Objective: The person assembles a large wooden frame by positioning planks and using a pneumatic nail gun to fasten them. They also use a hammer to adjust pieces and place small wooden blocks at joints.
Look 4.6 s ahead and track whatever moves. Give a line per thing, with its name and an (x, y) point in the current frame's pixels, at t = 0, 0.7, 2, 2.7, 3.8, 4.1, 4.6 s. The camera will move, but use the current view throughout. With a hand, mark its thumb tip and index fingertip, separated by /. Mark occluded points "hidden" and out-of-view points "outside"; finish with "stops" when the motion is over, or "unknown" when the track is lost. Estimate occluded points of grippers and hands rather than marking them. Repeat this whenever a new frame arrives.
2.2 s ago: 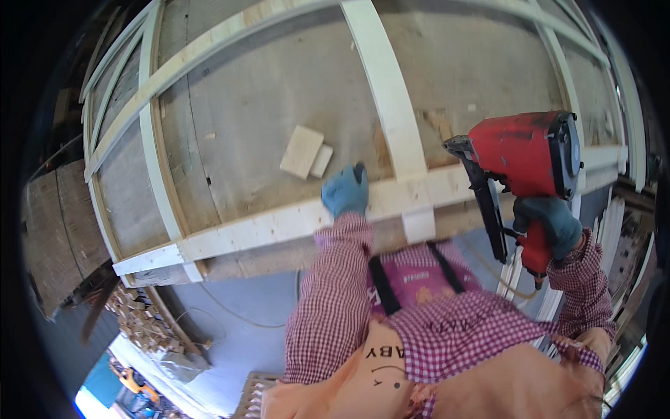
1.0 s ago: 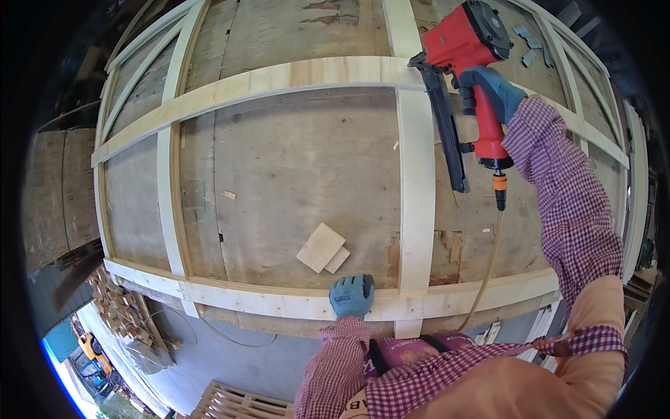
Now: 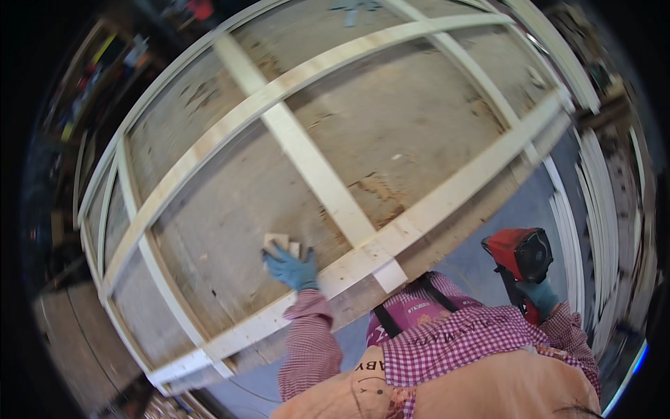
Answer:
red pneumatic nail gun: (519, 264) (528, 323) (554, 156) (551, 152) (551, 131) stops
T-shaped wooden block: (281, 247) (387, 178) (468, 133) stops
left hand: (309, 248)/(271, 242) (399, 183)/(360, 169) (509, 169)/(505, 175) (499, 162)/(496, 168) (508, 169)/(503, 171) (512, 168)/(506, 172) (515, 169)/(510, 174)
right hand: (517, 286)/(521, 269) (516, 325)/(521, 322) (560, 167)/(555, 164) (555, 163)/(549, 157) (554, 141)/(556, 146) (557, 145)/(559, 149) (559, 146)/(560, 150)

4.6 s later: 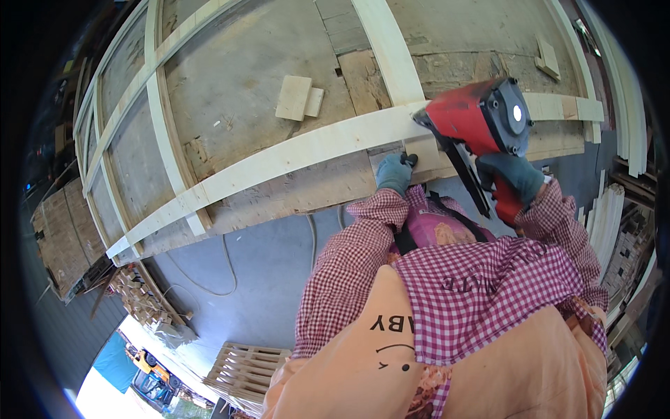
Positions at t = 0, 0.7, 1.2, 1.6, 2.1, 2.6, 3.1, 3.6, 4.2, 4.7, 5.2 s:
red pneumatic nail gun: (482, 134) (480, 80) outside outside outside outside outside outside outside outside outside
left hand: (412, 159)/(407, 161) (380, 116)/(373, 116) (384, 125)/(377, 124) (384, 130)/(377, 124) stops
right hand: (477, 164)/(479, 171) (492, 108)/(485, 103) outside outside outside outside outside outside outside outside outside

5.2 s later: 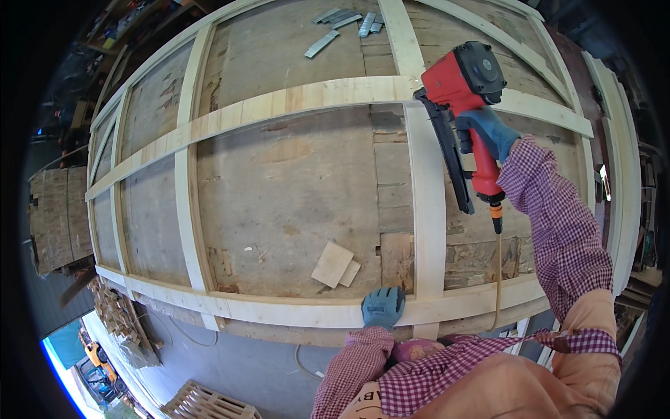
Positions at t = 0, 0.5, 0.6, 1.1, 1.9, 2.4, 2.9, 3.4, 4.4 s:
red pneumatic nail gun: (464, 105) (502, 188) (522, 238) (536, 364) (525, 381) (564, 348) (603, 264) (602, 250) (614, 244)
left hand: (402, 300)/(396, 289) (401, 298)/(395, 289) (398, 296)/(392, 288) (390, 281)/(385, 274) (503, 312)/(515, 296) (521, 282)/(525, 264) (560, 218)/(569, 191) (557, 133)/(556, 102) (556, 126)/(550, 101)
right hand: (458, 120)/(458, 123) (503, 208)/(502, 214) (516, 261)/(513, 263) (521, 381)/(521, 377) (517, 388)/(521, 381) (557, 355)/(561, 348) (598, 276)/(601, 268) (606, 250)/(602, 248) (602, 229)/(600, 225)

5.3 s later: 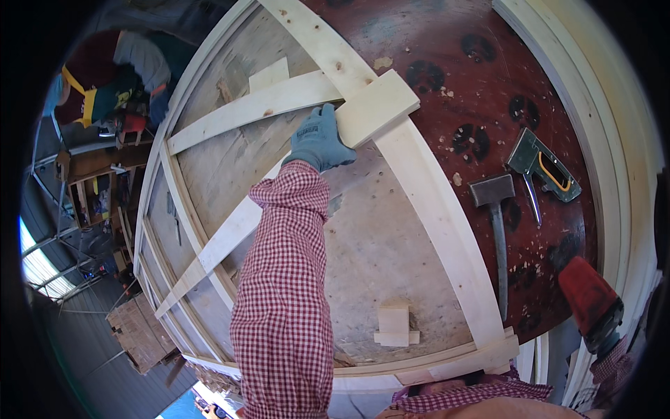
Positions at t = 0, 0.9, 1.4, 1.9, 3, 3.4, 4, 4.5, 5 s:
red pneumatic nail gun: (589, 301) (549, 292) (520, 283) (520, 283) (520, 283) (520, 283) (520, 283) (520, 283) (522, 275)
pale wooden plank: (277, 175) (279, 188) (283, 183) (280, 182) (284, 170) (290, 173) (289, 166) (283, 167) (272, 171)
left hand: (348, 154)/(332, 114) (370, 136)/(349, 103) (375, 138)/(351, 100) (368, 140)/(349, 101) (354, 150)/(337, 114) (371, 141)/(338, 106) (377, 140)/(347, 102) (372, 143)/(341, 107) (362, 145)/(336, 109)
right hand: (523, 261)/(541, 225) (512, 249)/(535, 205) (549, 287)/(567, 248) (381, 59)/(376, 72) (428, 105)/(392, 77) (424, 105)/(384, 77) (427, 104)/(388, 72) (549, 313)/(574, 276) (506, 302)/(545, 267)

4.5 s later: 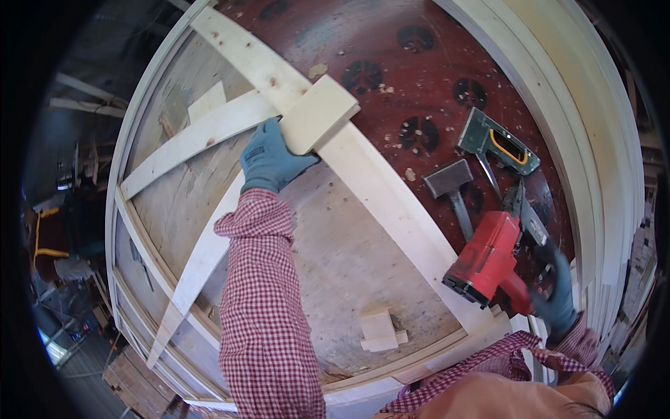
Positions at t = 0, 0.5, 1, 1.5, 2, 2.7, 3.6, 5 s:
red pneumatic nail gun: (494, 257) (496, 255) (574, 248) (387, 77) (365, 72) (350, 75) (478, 156) (524, 191)
pale wooden plank: (234, 196) (227, 200) (232, 197) (235, 205) (234, 212) (233, 216) (233, 216) (223, 220)
left hand: (318, 155)/(282, 124) (309, 159)/(277, 127) (315, 157)/(281, 120) (318, 156)/(286, 120) (318, 153)/(286, 119) (318, 153)/(285, 119) (320, 154)/(286, 119) (388, 383)/(366, 383)
right hand: (532, 285)/(550, 244) (486, 284)/(518, 241) (573, 276)/(562, 233) (449, 122)/(463, 143) (412, 80)/(421, 102) (403, 102)/(410, 113) (522, 206)/(511, 218) (530, 214)/(540, 189)

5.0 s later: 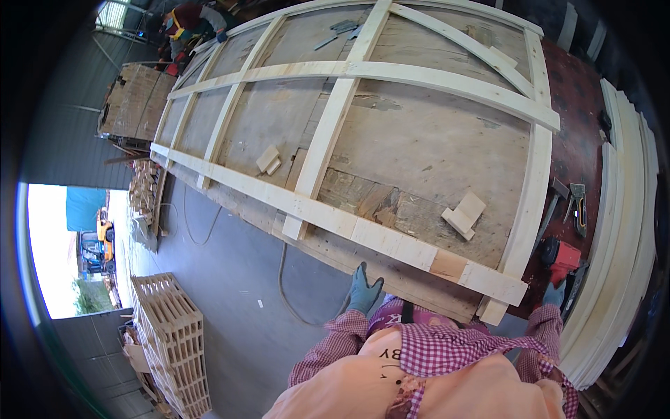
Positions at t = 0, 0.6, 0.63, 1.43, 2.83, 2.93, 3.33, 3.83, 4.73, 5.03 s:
metal hammer: (553, 204) (553, 204) (553, 204) (553, 204) (553, 204) (553, 204) (553, 204) (489, 164) (334, 106) (332, 111)
left hand: (381, 280)/(362, 264) (396, 291)/(377, 272) (396, 293)/(377, 275) (393, 299)/(372, 284) (339, 148)/(316, 134) (341, 149)/(318, 135) (327, 152)/(308, 136) (322, 157)/(302, 141) (340, 153)/(317, 138) (340, 154)/(318, 139)
right hand: (550, 283)/(565, 278) (499, 292)/(527, 274) (498, 292)/(526, 274) unknown

